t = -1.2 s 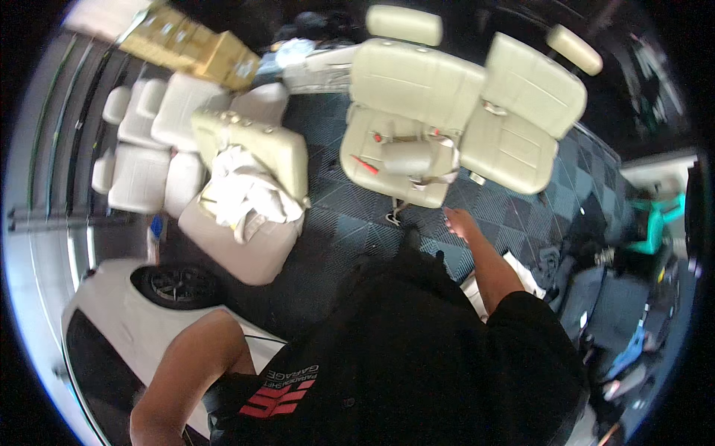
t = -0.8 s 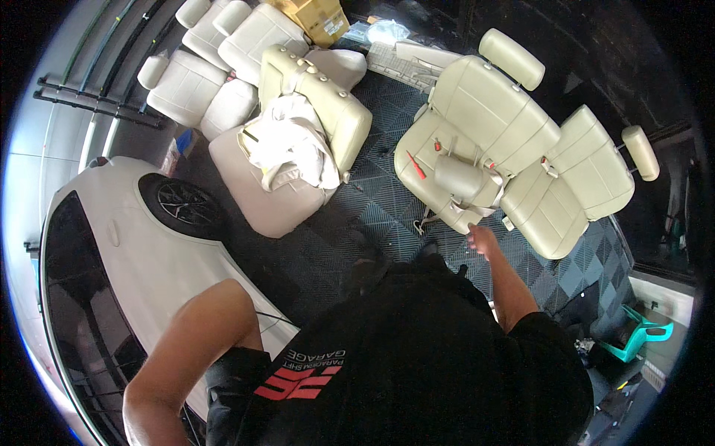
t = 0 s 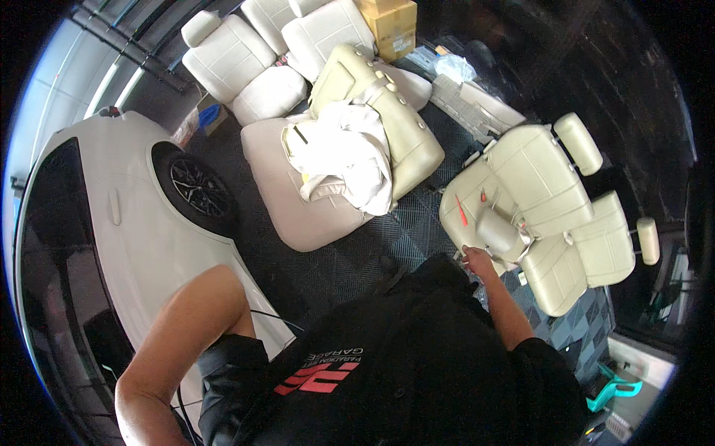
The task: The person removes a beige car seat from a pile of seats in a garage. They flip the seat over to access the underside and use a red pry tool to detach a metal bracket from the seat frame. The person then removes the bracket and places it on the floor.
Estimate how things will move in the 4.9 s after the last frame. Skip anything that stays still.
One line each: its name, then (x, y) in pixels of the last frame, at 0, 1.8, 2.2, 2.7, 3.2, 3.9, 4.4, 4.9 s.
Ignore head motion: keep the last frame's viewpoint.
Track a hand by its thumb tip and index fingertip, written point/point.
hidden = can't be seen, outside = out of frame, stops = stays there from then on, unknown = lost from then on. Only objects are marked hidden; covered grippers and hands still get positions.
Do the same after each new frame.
left hand: outside (363, 259)/(365, 264) (349, 248)/(350, 251) (357, 263)/(358, 267) (358, 254)/(360, 263) (364, 205)/(371, 225) (522, 162)/(531, 147) (447, 157)/(438, 169)
right hand: (463, 247)/(463, 253) (451, 180)/(454, 187) (448, 176)/(451, 184) (446, 178)/(448, 186) (451, 177)/(454, 184) (458, 188)/(459, 194) (451, 178)/(453, 185) (460, 190)/(462, 196)

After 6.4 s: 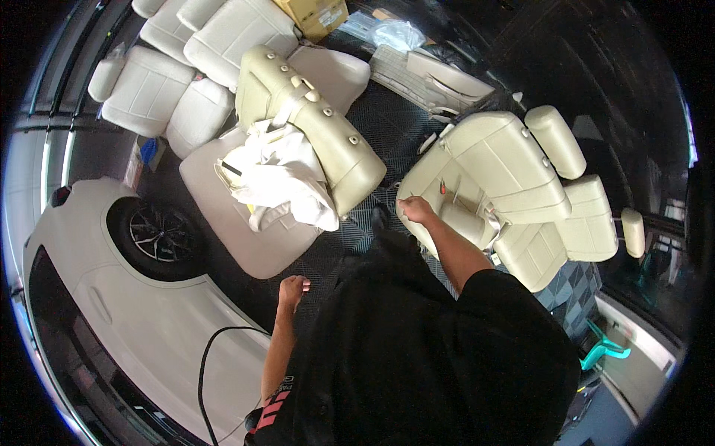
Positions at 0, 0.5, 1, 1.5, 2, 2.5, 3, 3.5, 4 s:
beige car bench seat with loose white cover: (279, 167) (279, 167) (279, 167) (279, 167) (287, 178) (301, 189) (308, 198) (304, 195) (297, 196)
left hand: (302, 278)/(307, 282) (299, 270)/(305, 275) (292, 277)/(297, 282) (261, 297)/(265, 298) (247, 266)/(242, 274) (231, 251)/(242, 251) (239, 260)/(246, 255) (241, 263)/(248, 260) (247, 282)/(255, 281)
right hand: (397, 201)/(402, 206) (402, 209)/(405, 211) (392, 205)/(395, 211) (393, 209)/(396, 209) (383, 151)/(402, 143) (389, 129)/(395, 135) (390, 121)/(396, 125) (392, 116)/(400, 117) (393, 116)/(400, 121)

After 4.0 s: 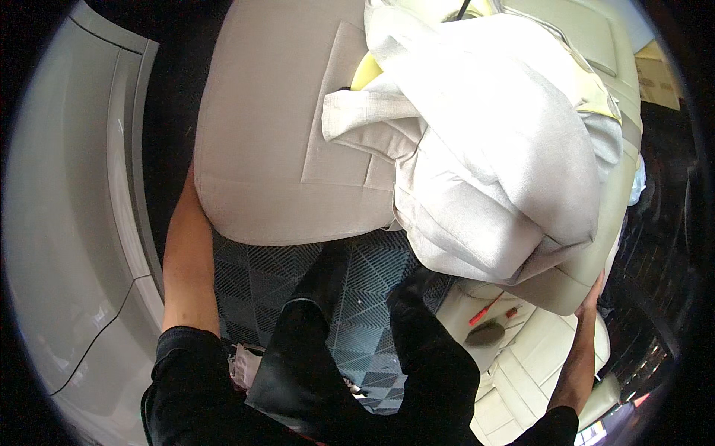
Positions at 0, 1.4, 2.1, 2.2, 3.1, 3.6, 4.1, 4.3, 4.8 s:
beige car bench seat with loose white cover: (413, 139) (397, 92) (397, 101) (390, 112) (357, 173) (362, 168) (369, 153) (372, 126) (379, 123)
left hand: (201, 166)/(213, 168) (206, 150)/(202, 173) (212, 172)/(213, 183) (203, 165)/(215, 177) (187, 178)/(204, 176) (189, 177)/(204, 176) (193, 178)/(205, 175) (196, 178)/(208, 175) (211, 177)/(209, 179)
right hand: (604, 269)/(588, 261) (588, 211)/(575, 228) (588, 226)/(571, 230) (553, 272)/(541, 271) (470, 252)/(457, 239) (487, 255)/(483, 247) (484, 253)/(474, 244) (472, 252)/(462, 240) (463, 256)/(456, 254)

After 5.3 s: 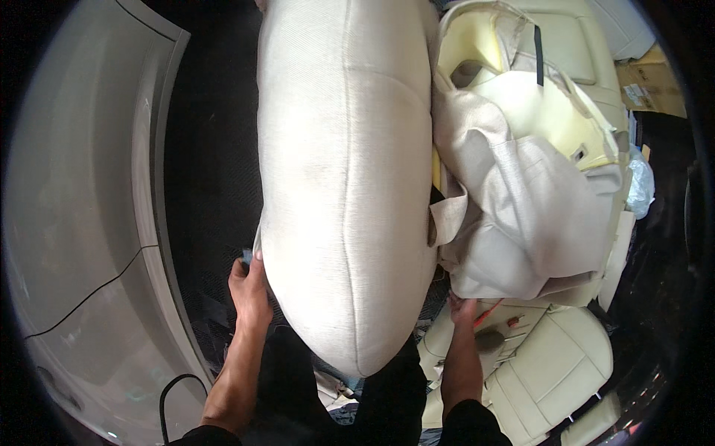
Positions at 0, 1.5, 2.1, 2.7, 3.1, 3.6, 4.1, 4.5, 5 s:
beige car bench seat with loose white cover: (408, 178) (447, 136) (430, 128) (489, 123) (507, 125) (500, 145) (485, 146) (494, 154) (499, 127)
left hand: (260, 252)/(263, 258) (605, 398)/(575, 321) (574, 402)/(558, 344) (333, 172)/(350, 181) (378, 153)/(392, 164) (384, 140)/(407, 154) (404, 164)/(409, 164) (392, 162)/(392, 162) (375, 136)/(409, 141)
right hand: (473, 284)/(462, 281) (580, 359)/(576, 350) (535, 365)/(542, 361) (589, 281)/(598, 319) (594, 294)/(596, 303) (598, 306)/(597, 310) (602, 289)/(614, 291) (614, 291)/(623, 287) (617, 292)/(627, 286)

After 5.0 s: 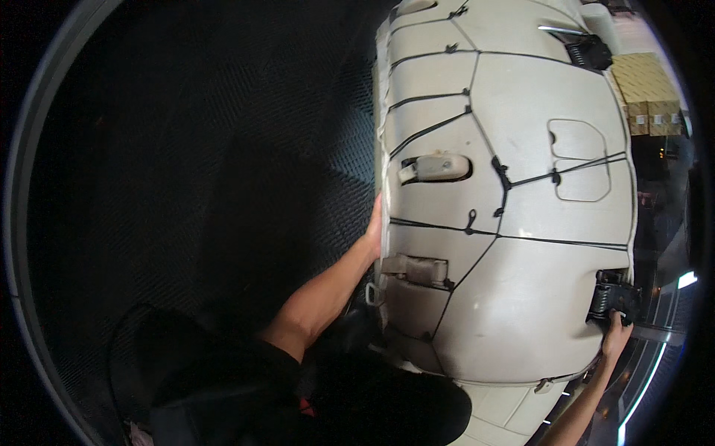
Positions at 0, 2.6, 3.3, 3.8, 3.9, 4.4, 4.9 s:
beige car bench seat with loose white cover: (503, 195) (444, 198) (538, 248) (492, 267) (484, 263) (462, 254) (450, 256)
beige plastic bracket cover: hidden (318, 213) (469, 332) (427, 394) (412, 427) outside outside
left hand: (381, 189)/(415, 201) (387, 163)/(395, 154) (519, 323)/(533, 290) (513, 323)/(543, 302) (513, 324)/(545, 302) (525, 294)/(556, 277) (534, 281)/(559, 266)
right hand: (616, 312)/(619, 306) (576, 295)/(579, 309) (478, 380)/(475, 366) (420, 431)/(429, 424) outside/(406, 442) outside outside

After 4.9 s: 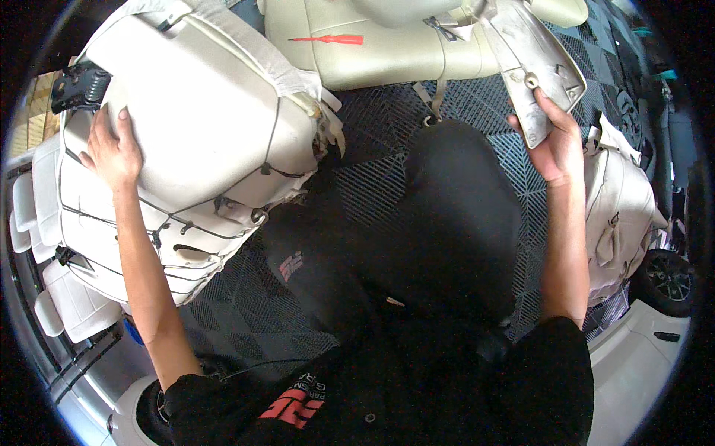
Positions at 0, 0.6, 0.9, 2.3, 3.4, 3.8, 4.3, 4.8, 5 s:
beige car bench seat with loose white cover: (190, 151) (192, 144) (194, 142) (207, 122) (147, 185) (157, 199) (157, 195) (152, 180) (153, 159)
beige plastic bracket cover: (534, 69) (505, 77) (506, 110) (500, 125) stops
left hand: (124, 113)/(102, 104) (110, 115)/(97, 116) (123, 106)/(104, 108) (141, 83)/(119, 79) (255, 90)/(193, 93) (263, 97)/(209, 93) (262, 90)/(206, 87) (266, 101)/(212, 97) (266, 96)/(210, 96)
right hand: (542, 92)/(528, 81) (512, 98)/(499, 92) (503, 129)/(500, 125) (485, 173)/(508, 157) (372, 51)/(366, 38) (342, 19)/outside (331, 12)/outside (320, 19)/(315, 1) outside

